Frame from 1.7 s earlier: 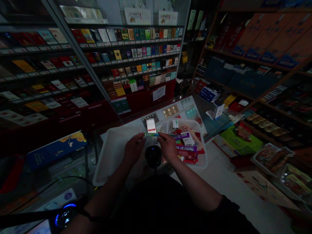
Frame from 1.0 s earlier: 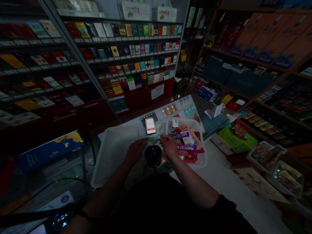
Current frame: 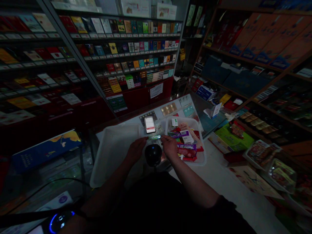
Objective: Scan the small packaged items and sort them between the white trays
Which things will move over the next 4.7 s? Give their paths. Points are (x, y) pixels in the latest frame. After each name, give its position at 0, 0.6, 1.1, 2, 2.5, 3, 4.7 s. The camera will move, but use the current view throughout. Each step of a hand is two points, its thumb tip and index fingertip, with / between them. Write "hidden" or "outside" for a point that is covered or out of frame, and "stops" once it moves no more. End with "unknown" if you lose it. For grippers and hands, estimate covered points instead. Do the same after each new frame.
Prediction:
green gum pack: (155, 138) (168, 138) (189, 156) (191, 161) stops
left hand: (146, 140)/(148, 138) (162, 146)/(164, 139) (187, 164)/(187, 154) (125, 187)/(127, 190) outside outside unknown
right hand: (162, 137)/(159, 137) (176, 141)/(174, 138) (196, 161)/(194, 156) (180, 189)/(178, 189) outside (146, 218)/(150, 221) unknown

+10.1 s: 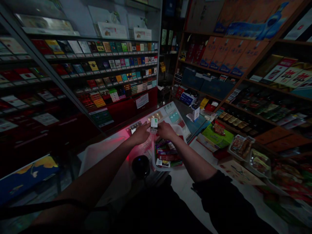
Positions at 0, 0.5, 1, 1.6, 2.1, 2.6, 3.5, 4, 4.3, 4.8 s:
small white box with green label: (154, 123) (142, 130) (139, 136) (133, 135) (111, 140) (98, 149) (96, 153) stops
left hand: (147, 134)/(154, 123) (138, 142)/(145, 133) (134, 150)/(141, 141) (127, 152)/(136, 138) (105, 156)/(113, 140) unknown
right hand: (160, 131)/(156, 129) (148, 137)/(146, 135) (144, 143)/(143, 141) (139, 143)/(137, 141) (115, 148)/(115, 146) (100, 157)/(101, 154) (98, 164)/(98, 157) (119, 159)/(116, 144) (151, 151)/(151, 138) (171, 143)/(174, 139)

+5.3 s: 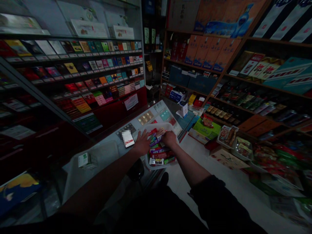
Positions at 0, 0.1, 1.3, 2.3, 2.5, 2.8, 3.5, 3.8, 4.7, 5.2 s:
long purple candy stick: (156, 140) (156, 141) (140, 142) (124, 153) (124, 154) (123, 156) (104, 173) (100, 182) (105, 185) (105, 185)
left hand: (149, 146)/(152, 139) (149, 146)/(151, 140) (130, 149)/(133, 144) (108, 157)/(111, 157) (108, 158)/(111, 158) (106, 161)/(109, 161) (85, 184)/(89, 183) (78, 192)/(81, 193) (125, 170)/(126, 170) (152, 160)/(154, 155)
right hand: (163, 137)/(164, 137) (163, 137)/(163, 138) (149, 137)/(148, 138) (139, 149)/(136, 149) (138, 149)/(136, 150) (137, 150)/(135, 150) (118, 161)/(118, 160) (111, 169)/(111, 167) (153, 160)/(151, 159) (175, 156)/(172, 153)

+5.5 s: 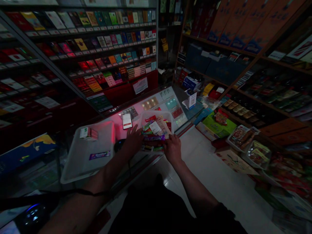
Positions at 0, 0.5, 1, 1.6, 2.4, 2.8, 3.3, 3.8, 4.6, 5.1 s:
dark red snack pouch: (155, 142) (156, 137) (145, 127) (128, 123) (128, 128) (127, 129) (118, 127) (104, 134) (104, 140) (104, 144)
left hand: (141, 141)/(145, 139) (142, 138)/(145, 139) (130, 133)/(133, 133) (113, 132)/(115, 133) (112, 137)/(114, 138) (111, 137)/(114, 137) (102, 138)/(104, 139) (87, 147)/(91, 147) (108, 141)/(111, 137) (140, 136)/(142, 130)
right hand: (165, 145)/(165, 142) (165, 142)/(166, 137) (144, 137)/(144, 137) (129, 130)/(128, 132) (130, 133)/(130, 132) (128, 134)/(128, 132) (119, 132)/(119, 132) (101, 141)/(104, 139) (121, 136)/(124, 133) (151, 131)/(154, 127)

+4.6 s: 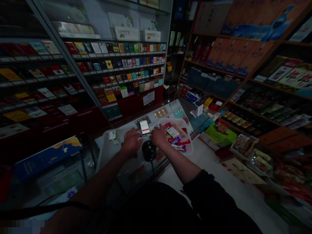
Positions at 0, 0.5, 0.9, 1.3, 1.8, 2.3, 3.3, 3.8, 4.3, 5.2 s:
small white labelled packet: (173, 132) (173, 132) (174, 130) (173, 131) (170, 126) (159, 124) (146, 129) (146, 131) (145, 131) (118, 146)
left hand: (141, 139)/(142, 137) (167, 136)/(166, 132) (173, 138)/(172, 130) (174, 140)/(172, 131) (172, 137)/(169, 127) (159, 138)/(158, 126) (149, 147)/(147, 132) unknown
right hand: (150, 136)/(151, 134) (173, 134)/(175, 130) (176, 133)/(176, 128) (175, 133)/(175, 130) (174, 133)/(172, 126) (163, 137)/(161, 125) (150, 141)/(149, 131) (150, 141)/(149, 133) (148, 141)/(147, 134) (119, 158)/(121, 152)

